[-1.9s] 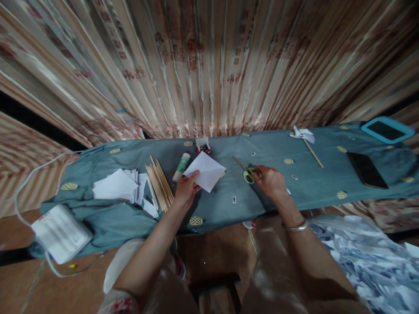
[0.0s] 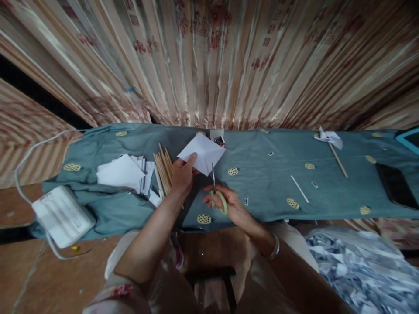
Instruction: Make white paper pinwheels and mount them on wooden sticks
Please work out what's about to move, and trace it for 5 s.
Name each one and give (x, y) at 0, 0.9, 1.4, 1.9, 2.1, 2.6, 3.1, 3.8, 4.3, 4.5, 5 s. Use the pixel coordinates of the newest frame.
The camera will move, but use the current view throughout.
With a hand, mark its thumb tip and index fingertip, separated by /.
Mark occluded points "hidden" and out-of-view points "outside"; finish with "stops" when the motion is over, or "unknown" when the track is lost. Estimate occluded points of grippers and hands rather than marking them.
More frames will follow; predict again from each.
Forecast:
left hand: (200, 153)/(196, 156) (196, 151)/(196, 156) (195, 152)/(196, 156) (195, 151)/(196, 156) (197, 151)/(197, 158) (199, 153)/(198, 159) (198, 152)/(199, 158) (200, 153)/(201, 158) (202, 154)/(202, 160) stops

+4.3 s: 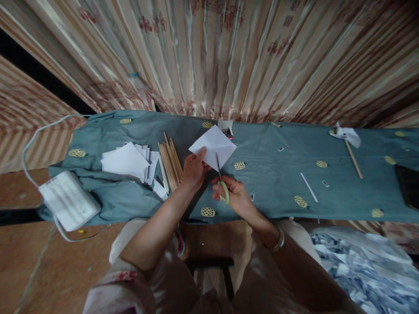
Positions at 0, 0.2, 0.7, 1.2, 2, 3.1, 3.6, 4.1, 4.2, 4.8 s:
white paper square: (214, 147) (214, 147) (214, 148) (215, 148) (211, 145) (236, 164) (222, 151) (215, 146) (214, 145) (218, 147)
scissors with light green handles: (221, 181) (221, 181) (221, 180) (221, 180) (251, 179) (259, 167) (251, 179) (237, 190) stops
left hand: (208, 145)/(209, 152) (208, 145)/(209, 151) (209, 146)/(209, 153) (210, 144)/(210, 152) (207, 144)/(204, 147) (241, 175)/(235, 172) (230, 159)/(221, 156) (225, 153)/(215, 152) (224, 152)/(214, 151) (226, 155)/(217, 154)
right hand: (212, 187)/(214, 185) (212, 186)/(214, 185) (212, 186)/(214, 185) (211, 186)/(214, 186) (244, 187)/(240, 183) (243, 173)/(249, 167) (242, 183)/(239, 180) (232, 201)/(228, 198) stops

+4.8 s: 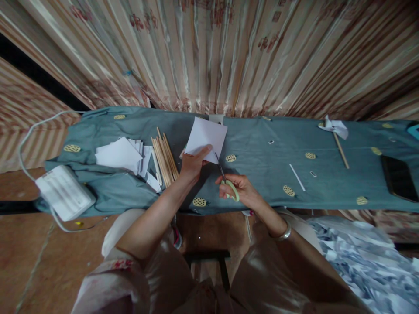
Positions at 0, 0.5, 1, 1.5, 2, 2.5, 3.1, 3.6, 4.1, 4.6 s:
white paper square: (207, 140) (207, 140) (208, 140) (209, 141) (210, 141) (213, 143) (214, 143) stops
left hand: (214, 146)/(206, 146) (214, 146)/(207, 147) (214, 146)/(206, 147) (215, 147)/(208, 149) (215, 148)/(209, 147) (217, 153)/(211, 152) stops

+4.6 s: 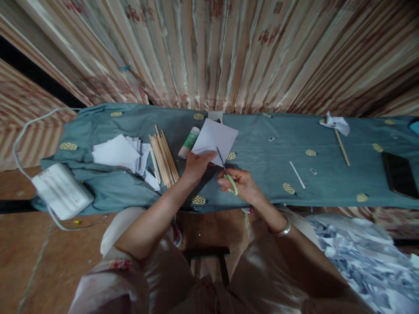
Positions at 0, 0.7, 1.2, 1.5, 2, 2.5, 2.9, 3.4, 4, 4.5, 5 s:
white paper square: (215, 142) (215, 141) (201, 133) (223, 155) (233, 163) (236, 156) (243, 148) (220, 147) (193, 133) (197, 134) (197, 134)
scissors with light green handles: (226, 174) (225, 174) (229, 173) (262, 149) (262, 146) (266, 143) (275, 141) (249, 146) (225, 163) (216, 172) (215, 171)
left hand: (217, 151)/(212, 152) (217, 150)/(211, 149) (206, 139)/(201, 137) (222, 161)/(219, 156) (227, 168)/(225, 168) (222, 162)/(218, 166) (218, 157)/(216, 160) (220, 152)/(219, 152) (186, 128)/(190, 131) (188, 130)/(193, 134) (188, 133)/(193, 135)
right hand: (216, 182)/(220, 181) (214, 184)/(218, 181) (221, 182)/(222, 180) (250, 152)/(247, 151) (243, 152)/(249, 148) (249, 149)/(254, 145) (258, 145)/(263, 141) (235, 146)/(240, 145) (219, 167)/(216, 168) (210, 181)/(211, 182) (208, 180)/(210, 183)

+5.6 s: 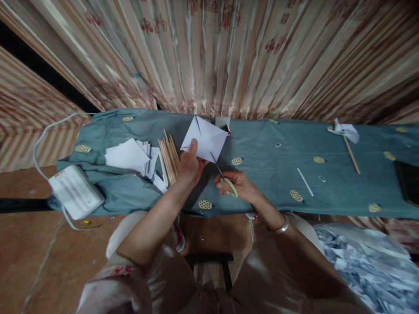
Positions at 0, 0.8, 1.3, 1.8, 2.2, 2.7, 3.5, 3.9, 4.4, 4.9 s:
white paper square: (204, 139) (208, 142) (209, 142) (210, 144) (211, 144) (211, 144) (207, 142) (200, 138) (216, 151) (223, 160)
scissors with light green handles: (222, 176) (223, 176) (222, 176) (223, 174) (223, 174) (223, 175) (222, 175) (228, 180) (259, 153) (250, 158)
left hand: (197, 137)/(199, 138) (200, 139)/(203, 143) (202, 140)/(205, 145) (202, 141)/(206, 147) (203, 141)/(206, 148) (204, 140)/(207, 148) (199, 139)/(203, 143) (193, 136)/(195, 136) (209, 145)/(210, 145) (216, 149)/(221, 150)
right hand: (214, 186)/(217, 186) (214, 185)/(216, 184) (213, 185)/(217, 184) (213, 183)/(217, 183) (213, 182)/(217, 183) (213, 182)/(217, 183) (214, 184)/(217, 184) (222, 188)/(224, 191) (244, 158)/(245, 157) (234, 166)/(240, 160)

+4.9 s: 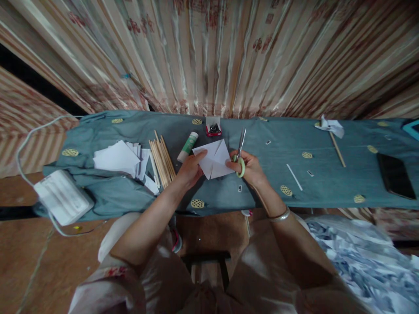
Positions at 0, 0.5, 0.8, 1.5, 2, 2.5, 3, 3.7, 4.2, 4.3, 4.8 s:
white paper square: (213, 159) (215, 150) (214, 151) (197, 138) (197, 138) (199, 140) (199, 140) (200, 139) (204, 142) stops
scissors with light green handles: (239, 156) (240, 153) (237, 155) (223, 167) (218, 172) stops
left hand: (206, 149)/(211, 149) (223, 161)/(222, 161) (211, 154)/(215, 154) (190, 141)/(195, 138) (188, 142)/(197, 136) (191, 143)/(201, 140) (191, 143)/(200, 141) (191, 143)/(199, 140) (196, 145)/(204, 144) stops
right hand: (224, 164)/(230, 159) (224, 159)/(232, 155) (221, 160)/(228, 157) (216, 169)/(215, 173) (212, 178)/(213, 185) (212, 178)/(213, 184) (210, 178)/(213, 184) (209, 181)/(212, 182) stops

